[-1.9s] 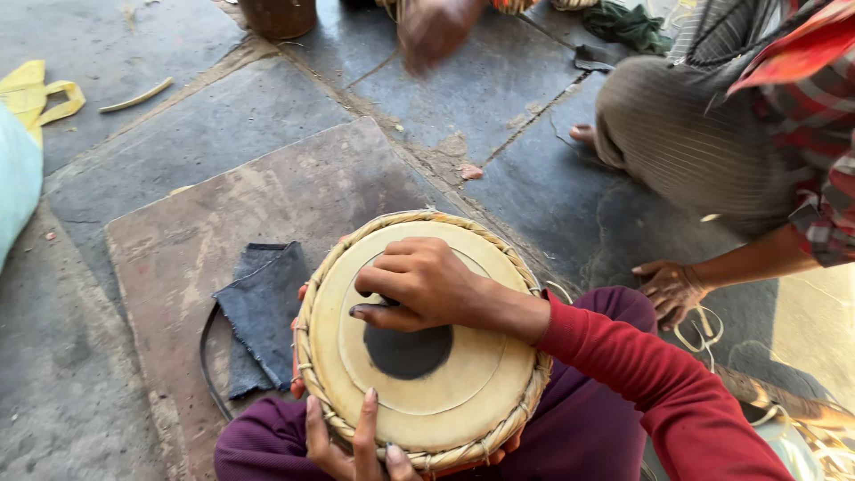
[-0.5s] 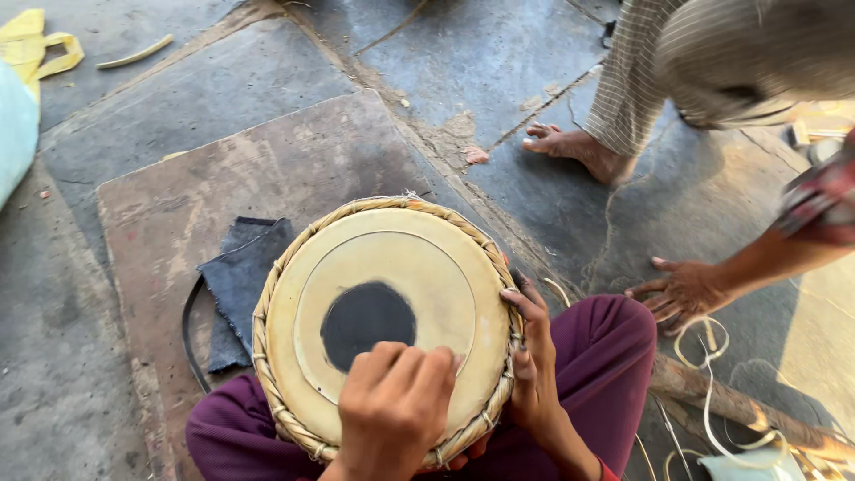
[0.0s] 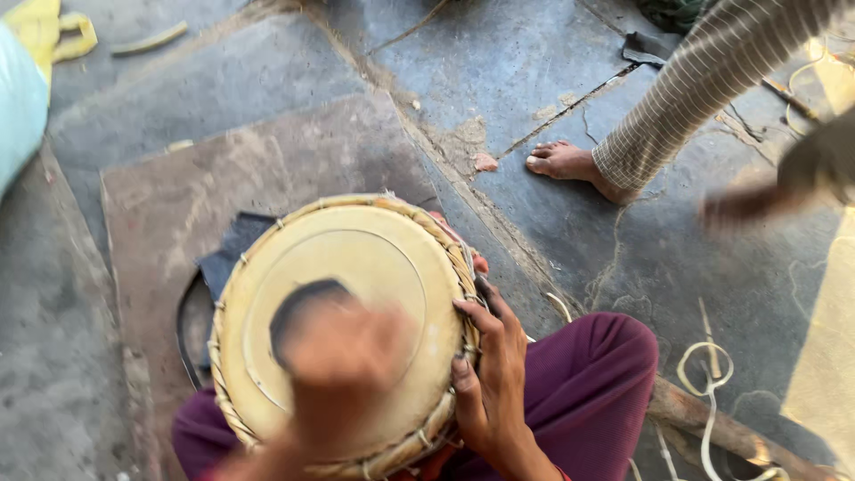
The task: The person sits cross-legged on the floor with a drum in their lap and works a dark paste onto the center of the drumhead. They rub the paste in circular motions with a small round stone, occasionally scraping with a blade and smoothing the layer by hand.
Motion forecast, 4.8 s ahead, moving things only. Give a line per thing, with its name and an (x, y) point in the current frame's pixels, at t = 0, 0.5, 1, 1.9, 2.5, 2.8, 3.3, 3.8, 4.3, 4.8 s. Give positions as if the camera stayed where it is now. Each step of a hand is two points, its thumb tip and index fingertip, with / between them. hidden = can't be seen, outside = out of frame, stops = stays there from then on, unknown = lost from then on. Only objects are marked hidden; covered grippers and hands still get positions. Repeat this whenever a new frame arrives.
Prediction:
laced hand drum with black center: (347, 337) (352, 335) (342, 335) (356, 338) (371, 334) (361, 331) (354, 335) (342, 340) (343, 345) (346, 325)
small dark round stone: (481, 289) (486, 287) (477, 288) (502, 308) hidden hidden hidden hidden (468, 343) (470, 329)
left hand: (361, 295)/(354, 309) (282, 236)/(280, 250) (377, 328)/(368, 340) (356, 322)/(349, 332) (322, 265)/(317, 275) (285, 262)/(281, 273) (332, 311)/(325, 320) (339, 317)/(333, 325) (287, 234)/(281, 241) (359, 263)/(352, 269)
right hand: (469, 359)/(475, 305) (463, 347)/(466, 297) (460, 355)/(468, 302) (479, 359)/(484, 309) (485, 354)/(492, 305) (470, 354)/(479, 309) (455, 358)/(468, 310) (449, 361)/(462, 311) (437, 358)/(456, 322) (454, 363)/(467, 331)

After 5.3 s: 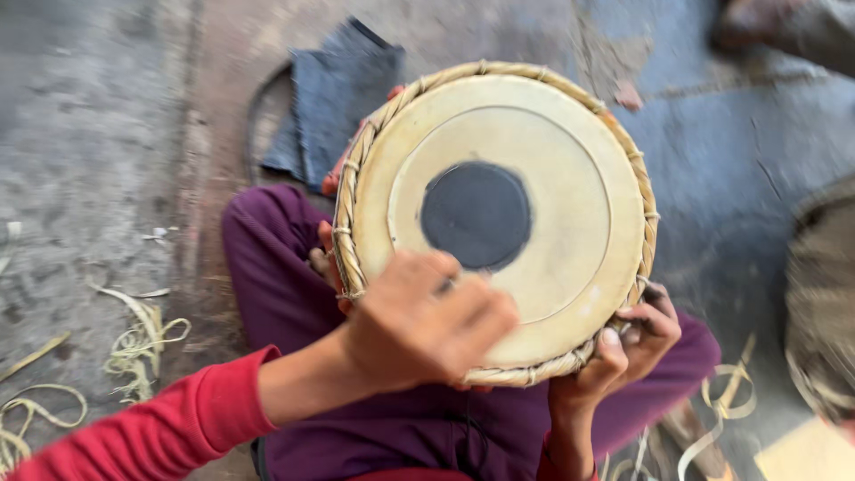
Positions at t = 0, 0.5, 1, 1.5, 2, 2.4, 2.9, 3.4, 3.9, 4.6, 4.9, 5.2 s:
laced hand drum with black center: (494, 224) (507, 229) (512, 229) (511, 228) (512, 232) (515, 233) (519, 220) (522, 221) (519, 219) (537, 194) (531, 199) (550, 189)
small dark round stone: (567, 294) (547, 353) (530, 275) (490, 309) (583, 137) hidden hidden hidden hidden hidden (596, 62) hidden
left hand: (493, 297)/(493, 295) (453, 347)/(418, 285) (467, 350)/(449, 280) (419, 333)/(370, 268) (424, 334)/(395, 262) (424, 325)/(408, 256) (430, 317)/(407, 240) (446, 298)/(425, 227) (443, 279)/(399, 181) (489, 251)/(427, 151) (503, 248)/(448, 142) (510, 245)/(462, 146)
right hand: (615, 331)/(631, 308) (525, 318)/(591, 279) (544, 240)/(551, 193) (515, 212)/(472, 208) (596, 78)/(578, 92) unknown

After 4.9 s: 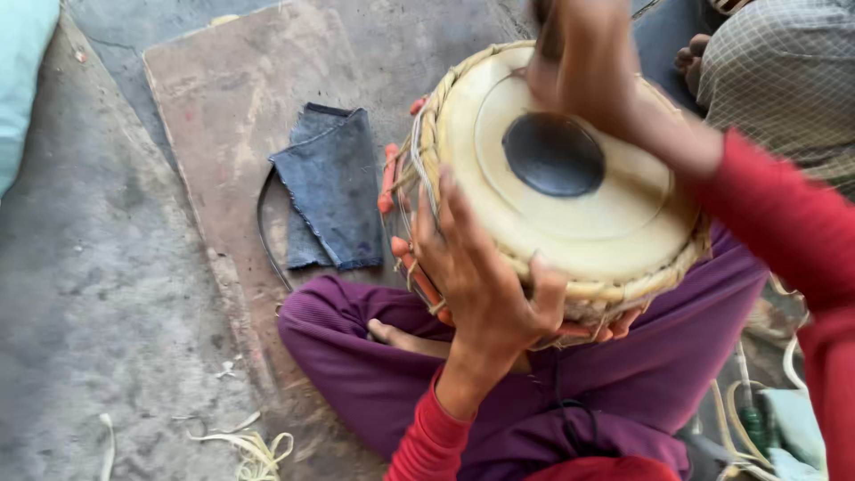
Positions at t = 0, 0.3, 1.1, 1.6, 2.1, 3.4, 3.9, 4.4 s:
laced hand drum with black center: (556, 190) (569, 172) (581, 158) (580, 163) (575, 182) (537, 222) (488, 216) (483, 221)
small dark round stone: (548, 32) hidden hidden hidden hidden (704, 197) (641, 179) hidden
left hand: (547, 244)/(457, 175) (553, 238)/(472, 173) (577, 234)/(477, 151) (560, 235)/(477, 156) (528, 266)/(440, 204) (451, 174)/(459, 169) unknown
right hand: (524, 72)/(540, 42) (538, 102)/(555, 72) (522, 73)/(541, 27) (522, 71)/(526, 70) (568, 27)/(576, 25) (724, 268)/(702, 205) (645, 241)/(640, 198) (649, 234)/(630, 199)

